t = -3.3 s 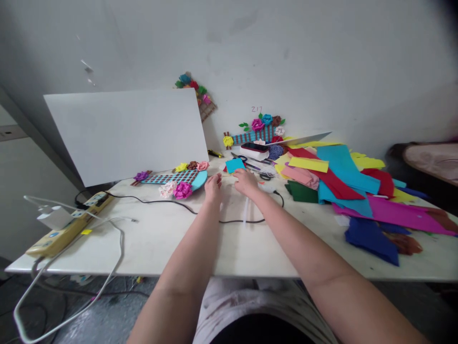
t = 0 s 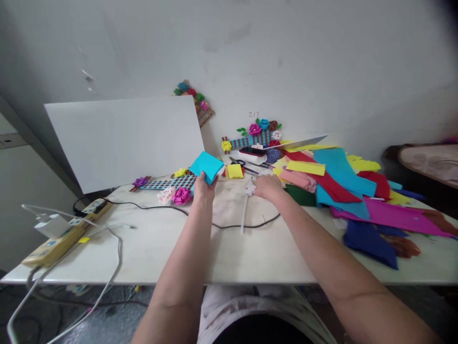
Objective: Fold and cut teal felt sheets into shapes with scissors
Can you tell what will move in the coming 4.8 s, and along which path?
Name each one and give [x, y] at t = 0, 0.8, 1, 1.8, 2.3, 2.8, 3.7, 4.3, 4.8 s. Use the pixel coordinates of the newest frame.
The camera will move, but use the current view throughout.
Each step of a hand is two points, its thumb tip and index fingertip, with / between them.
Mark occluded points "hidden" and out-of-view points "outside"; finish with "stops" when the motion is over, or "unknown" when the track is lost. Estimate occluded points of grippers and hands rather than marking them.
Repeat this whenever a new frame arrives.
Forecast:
folded teal felt: [206, 167] [169, 163] [167, 160] [170, 170] [172, 175] [152, 163] [158, 169] [168, 155] [221, 164]
felt guitar with flowers: [175, 183] [175, 183] [182, 177] [184, 178] [201, 173] [204, 172] [209, 171] [240, 144] [273, 148]
left hand: [203, 171]/[202, 168] [166, 169]/[169, 167] [163, 167]/[166, 166] unknown
right hand: [257, 189]/[257, 186] [200, 184]/[200, 189] [196, 186]/[196, 190] [211, 182]/[210, 183] [223, 181]/[227, 182] [237, 175]/[235, 175] [243, 175]/[238, 162] [257, 169]/[255, 164] unknown

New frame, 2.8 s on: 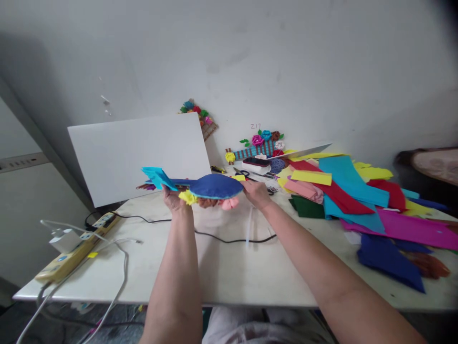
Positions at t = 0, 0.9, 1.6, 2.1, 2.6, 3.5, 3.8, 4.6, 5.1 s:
folded teal felt: [159, 178] [164, 183] [174, 170] [224, 176] [241, 177] [244, 181] [240, 183] [214, 177] [185, 172]
felt guitar with flowers: [208, 187] [212, 186] [241, 158] [274, 160] [306, 162] [313, 171] [316, 172] [308, 173] [308, 173]
white hot glue gun: [261, 202] [261, 202] [261, 202] [261, 202] [261, 202] [261, 202] [261, 202] [261, 202] [247, 195]
left hand: [160, 181]/[170, 173] [169, 177]/[174, 169] [181, 163]/[182, 155] [229, 172]/[232, 168] [239, 178]/[241, 177] [240, 178]/[239, 184] [238, 180]/[236, 186] [209, 177]/[209, 178] [180, 174]/[180, 173]
right hand: [241, 186]/[239, 186] [247, 186]/[241, 174] [261, 180]/[259, 175] unknown

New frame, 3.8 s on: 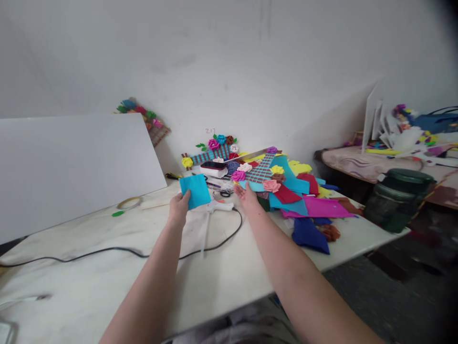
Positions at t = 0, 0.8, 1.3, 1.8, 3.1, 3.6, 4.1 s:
folded teal felt: [195, 191] [164, 188] [124, 186] [141, 180] hidden [151, 192] [156, 195]
white hot glue gun: [219, 205] [219, 205] [203, 202] [157, 212] hidden [110, 240] [110, 240]
left hand: [192, 189]/[191, 194] [158, 188]/[158, 190] [115, 190]/[117, 188] [131, 184]/[133, 185] unknown
right hand: [246, 182]/[240, 183] [220, 207]/[227, 205] [212, 208]/[215, 207] [161, 216]/[166, 213] unknown

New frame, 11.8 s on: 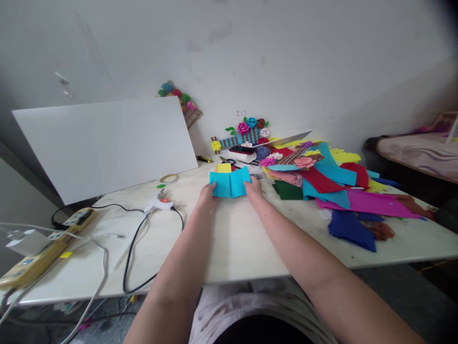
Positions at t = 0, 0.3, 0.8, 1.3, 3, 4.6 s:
folded teal felt: [230, 183] [230, 183] [230, 182] [231, 184] [222, 189] [221, 187]

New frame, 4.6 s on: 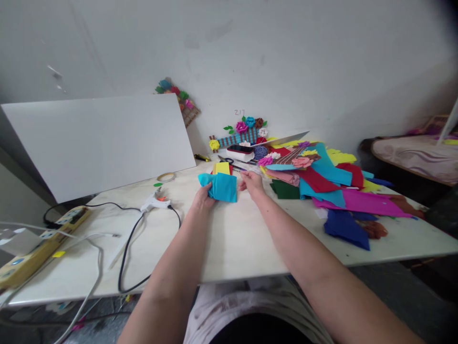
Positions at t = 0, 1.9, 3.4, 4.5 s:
folded teal felt: [219, 186] [229, 186] [228, 183] [222, 188]
left hand: [213, 181]/[214, 178] [220, 172]/[227, 176] [207, 181]/[208, 180] [209, 179]/[210, 179]

